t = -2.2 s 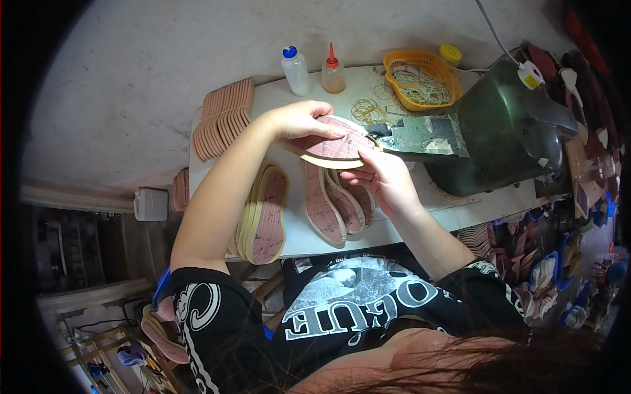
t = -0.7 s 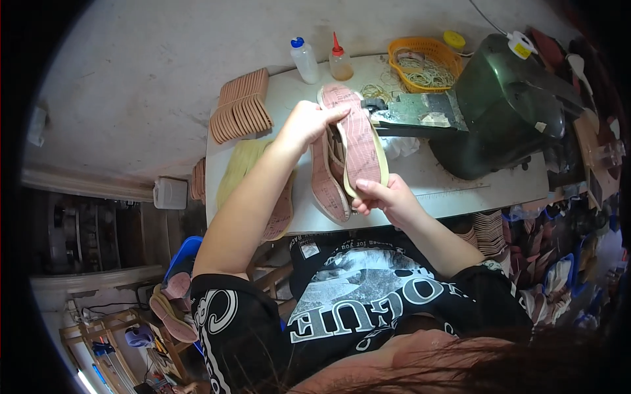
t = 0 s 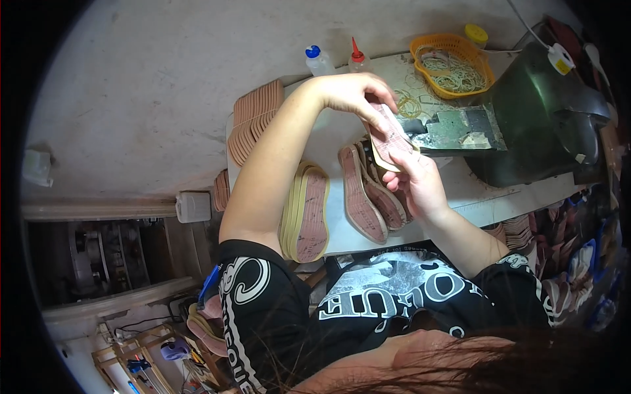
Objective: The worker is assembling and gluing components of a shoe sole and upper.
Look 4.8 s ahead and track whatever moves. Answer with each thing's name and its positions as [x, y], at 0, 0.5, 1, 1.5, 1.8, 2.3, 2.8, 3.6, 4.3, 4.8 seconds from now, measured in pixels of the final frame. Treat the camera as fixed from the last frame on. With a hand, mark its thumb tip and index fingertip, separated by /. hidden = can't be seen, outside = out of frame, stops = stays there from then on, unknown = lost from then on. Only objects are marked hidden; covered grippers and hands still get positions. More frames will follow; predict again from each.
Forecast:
pink insole with cream edging: [390, 136] [369, 137] [341, 163] [400, 188] [403, 168] [360, 207] [349, 203] [348, 207] stops
pink insole with cream edging: [313, 214] [313, 214] [313, 214] [313, 214] [313, 214] [316, 201] [318, 196] [358, 201] [369, 194] [364, 179]
left hand: [384, 126]/[394, 101] [386, 136]/[375, 128] [378, 147]/[363, 151] [394, 139]/[380, 162] [388, 121]/[368, 143] [325, 230]/[294, 208] [327, 234]/[318, 216] [357, 233]/[353, 207] [381, 224]/[375, 206] [388, 205]/[369, 186]
right hand: [397, 150]/[387, 158] [400, 141]/[383, 156] [400, 138]/[385, 149] [408, 193]/[393, 195] [430, 182]/[415, 186] [375, 221]/[371, 211] [374, 224]/[375, 217] [386, 249]/[380, 223] [386, 236]/[399, 234] [392, 233]/[399, 234]

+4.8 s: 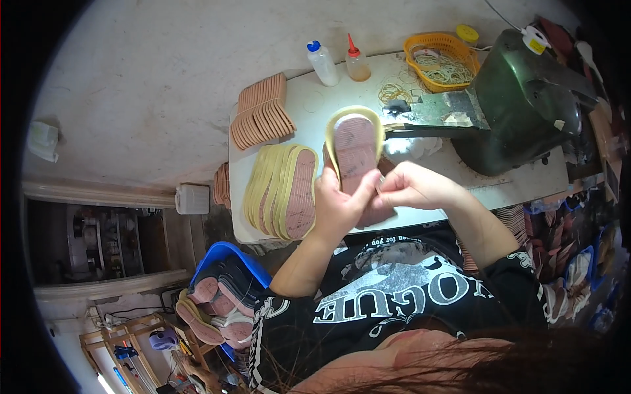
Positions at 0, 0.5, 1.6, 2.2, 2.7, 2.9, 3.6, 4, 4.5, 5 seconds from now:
pink insole with cream edging: [357, 163] [379, 139] [368, 126] [354, 122] [359, 163] [377, 165] [385, 145] [384, 128] [373, 115] [356, 118]
left hand: [375, 176]/[358, 158] [370, 103]/[367, 105] [370, 121]/[371, 105] [366, 111]/[350, 114] [370, 127]/[354, 143] [376, 124]/[365, 150] [378, 127]/[360, 140] [369, 98]/[345, 118] [375, 112]/[375, 98] [364, 121]/[354, 117]
right hand: [380, 206]/[388, 209] [398, 159]/[388, 163] [379, 134]/[365, 141] [380, 126]/[362, 132] [391, 132]/[381, 146] [387, 160]/[380, 167] [398, 208]/[393, 211] [401, 162]/[388, 168] [389, 129]/[375, 137] [391, 119]/[374, 131]

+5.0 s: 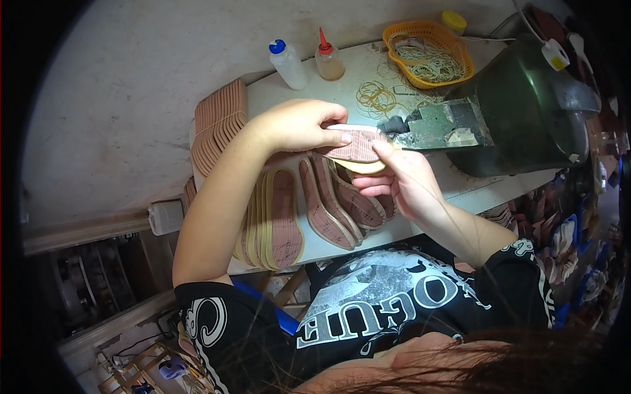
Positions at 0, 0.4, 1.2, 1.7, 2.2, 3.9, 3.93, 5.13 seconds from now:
pink insole with cream edging: [340, 146] [324, 192] [369, 155] [325, 233] [335, 272] [339, 223] [339, 222] [352, 133]
left hand: [347, 143]/[334, 136] [358, 152]/[341, 162] [349, 109]/[333, 134] [337, 250]/[307, 205] [362, 246]/[349, 226] [380, 219]/[354, 174] [377, 219]/[355, 174] [356, 128]/[344, 120]
right hand: [383, 143]/[361, 154] [377, 140]/[364, 149] [391, 173]/[375, 177] [358, 279]/[343, 249] [404, 274]/[380, 224] [382, 228]/[381, 188] [383, 226]/[383, 186] [377, 159]/[360, 172]

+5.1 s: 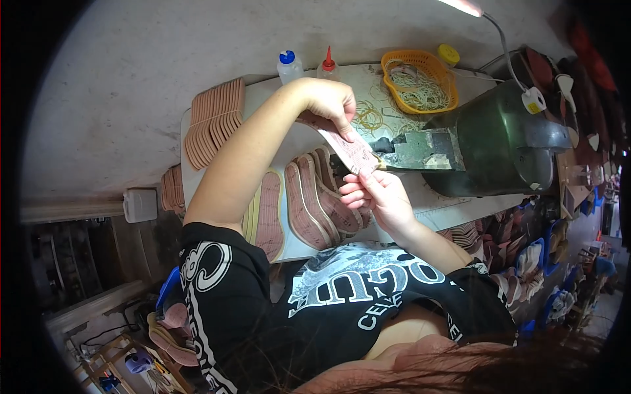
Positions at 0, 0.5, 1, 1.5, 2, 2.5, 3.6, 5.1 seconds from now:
pink insole with cream edging: [345, 146] [306, 180] [347, 224] [357, 249] [337, 239] [332, 249] [333, 260] [281, 232]
left hand: [349, 142]/[339, 133] [337, 165]/[321, 162] [333, 233]/[338, 216] [361, 280]/[357, 225] [368, 248]/[341, 198] [366, 250]/[355, 213] [360, 278]/[347, 257] [259, 221]/[256, 188]
right hand: [365, 171]/[348, 181] [367, 167]/[352, 180] [358, 237]/[351, 201] [384, 263]/[369, 227] [378, 233]/[374, 190] [384, 243]/[371, 215] [358, 264]/[345, 229] [306, 167]/[305, 124]

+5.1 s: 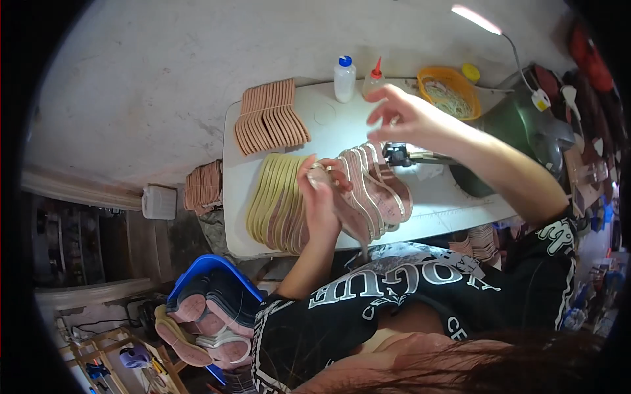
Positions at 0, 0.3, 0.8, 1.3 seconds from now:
white squeeze bottle with blue cap: [344, 80] [348, 78] [332, 73] [331, 142]
left hand: [323, 190]/[319, 163] [300, 186]/[311, 163] [338, 196]/[329, 171] [305, 184]/[320, 164]
right hand: [374, 141]/[370, 110] [347, 95]/[359, 72] [330, 66]/[332, 47] [352, 152]/[311, 131]

